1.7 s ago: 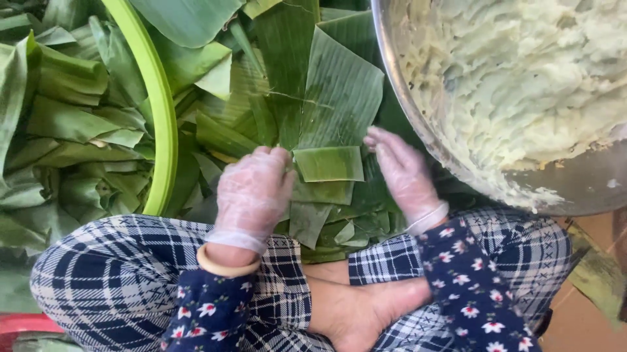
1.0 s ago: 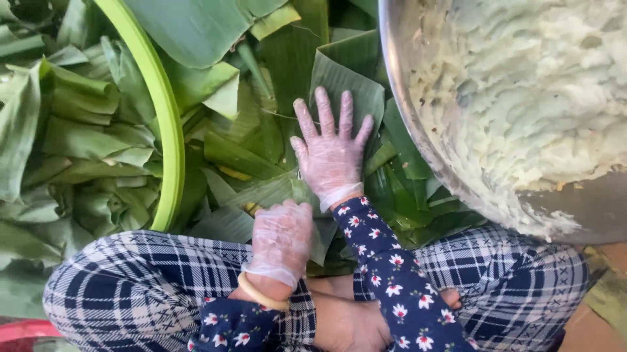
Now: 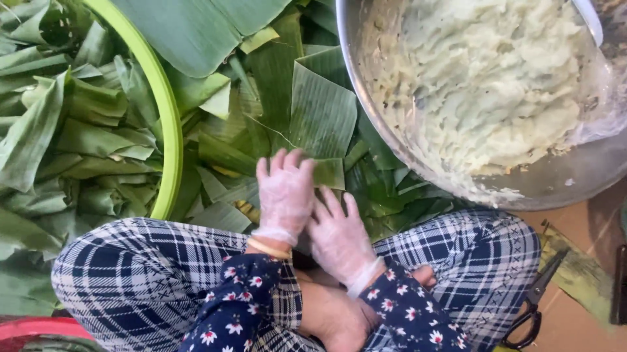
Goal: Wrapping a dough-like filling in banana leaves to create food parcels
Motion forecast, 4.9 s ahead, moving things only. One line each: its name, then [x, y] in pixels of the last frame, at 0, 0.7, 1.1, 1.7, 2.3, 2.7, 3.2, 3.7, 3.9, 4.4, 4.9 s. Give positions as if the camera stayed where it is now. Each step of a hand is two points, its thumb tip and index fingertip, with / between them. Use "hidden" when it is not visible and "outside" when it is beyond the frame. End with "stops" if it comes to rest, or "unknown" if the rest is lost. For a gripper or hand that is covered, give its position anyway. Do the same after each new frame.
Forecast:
small light green banana leaf pieces: [326, 173] [254, 198] outside hidden hidden hidden hidden hidden hidden hidden hidden
dark green banana leaf wrapper: [372, 193] [343, 165] [296, 191] [306, 227] [287, 186] [320, 199] [321, 211] [324, 187] stops
left hand: [314, 180]/[316, 162] [235, 218]/[243, 179] outside [246, 218]/[255, 205] [277, 159]/[276, 156] [287, 169]/[290, 158] [305, 183]/[304, 156] [307, 192]/[306, 163] [324, 174]/[328, 143] [479, 226]/[471, 224] [411, 191]/[427, 186]
right hand: [313, 232]/[307, 210] [362, 168]/[361, 152] [320, 186]/[312, 171] [355, 188]/[346, 183] [364, 186]/[374, 159] [433, 215]/[419, 194] [496, 142]/[479, 120] [394, 70]/[397, 73] [410, 120]/[400, 100] [427, 207]/[425, 149] [404, 75]/[403, 53]

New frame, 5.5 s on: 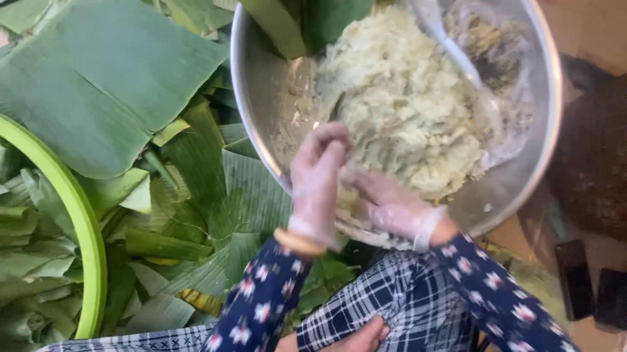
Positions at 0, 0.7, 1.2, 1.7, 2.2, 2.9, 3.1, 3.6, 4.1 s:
lump of pale dough: [348, 196] [356, 161] [360, 171] [375, 160] [360, 163] [362, 148] [370, 150] [368, 158] [374, 160]
left hand: [343, 150]/[348, 137] [363, 140]/[366, 130] [355, 138]/[359, 126] [365, 137]/[370, 128] [353, 128]/[359, 141] [369, 147]/[369, 132] [379, 149]/[376, 130] [355, 130]/[372, 128] [368, 134]/[375, 126]
right hand: [358, 208]/[331, 184] [352, 171]/[355, 165] [360, 167]/[360, 154] [382, 180]/[383, 154] [415, 183]/[414, 168] [504, 106]/[503, 104] [504, 100]/[502, 101] [372, 173]/[370, 158] [373, 166]/[374, 157]

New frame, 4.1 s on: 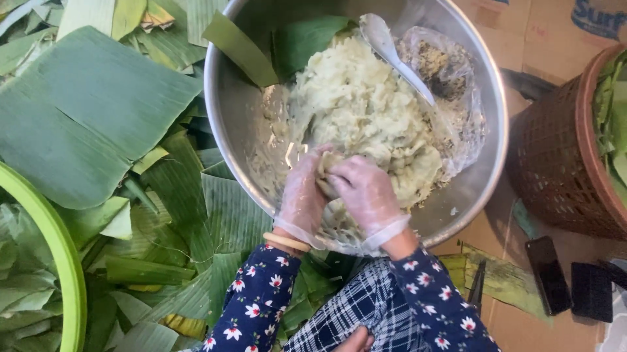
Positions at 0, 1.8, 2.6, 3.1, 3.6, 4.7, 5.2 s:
dark green banana leaf wrapper: [224, 278] [224, 278] [224, 278] [224, 278] [224, 278] [224, 278] [227, 327]
lump of pale dough: [330, 172] [320, 176] [309, 178] [308, 176] [325, 189] [304, 299] [248, 316]
left hand: [320, 149]/[329, 142] [308, 157]/[305, 137] [294, 161]/[290, 134] [302, 171]/[319, 142] [314, 163]/[322, 142] [238, 287]/[240, 248] [212, 308]/[210, 280]

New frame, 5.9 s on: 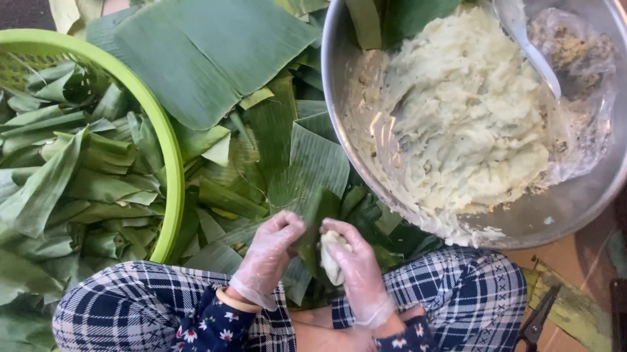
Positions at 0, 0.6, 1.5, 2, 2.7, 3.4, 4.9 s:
dark green banana leaf wrapper: [313, 233] [297, 210] [226, 185] [230, 204] [289, 210] [304, 236] [308, 239]
lump of pale dough: [332, 256] [311, 229] [187, 182] [210, 207] [282, 219] [294, 232] hidden
left hand: [303, 226]/[299, 231] [300, 220]/[309, 216] [178, 200]/[180, 183] [180, 199]/[202, 189] [260, 204]/[291, 208] [273, 203]/[296, 220] [296, 211]/[298, 206]
right hand: [329, 243]/[324, 223] [313, 226]/[312, 202] [297, 215]/[291, 194] [259, 128]/[248, 117] [302, 260]/[282, 228] [422, 157]/[439, 103] [303, 243]/[305, 230]

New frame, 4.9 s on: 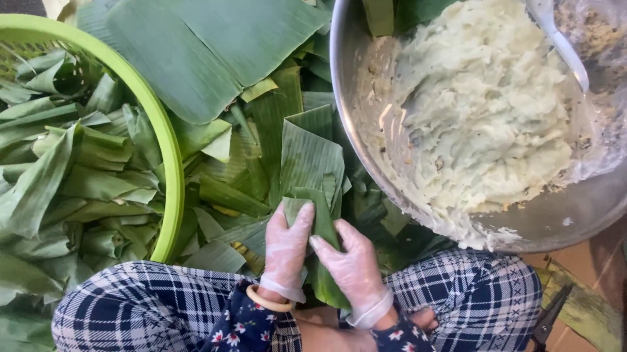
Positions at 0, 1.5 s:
left hand: [307, 211]/[308, 204] [311, 227]/[311, 198]
right hand: [315, 245]/[317, 231] [326, 252]/[326, 238]

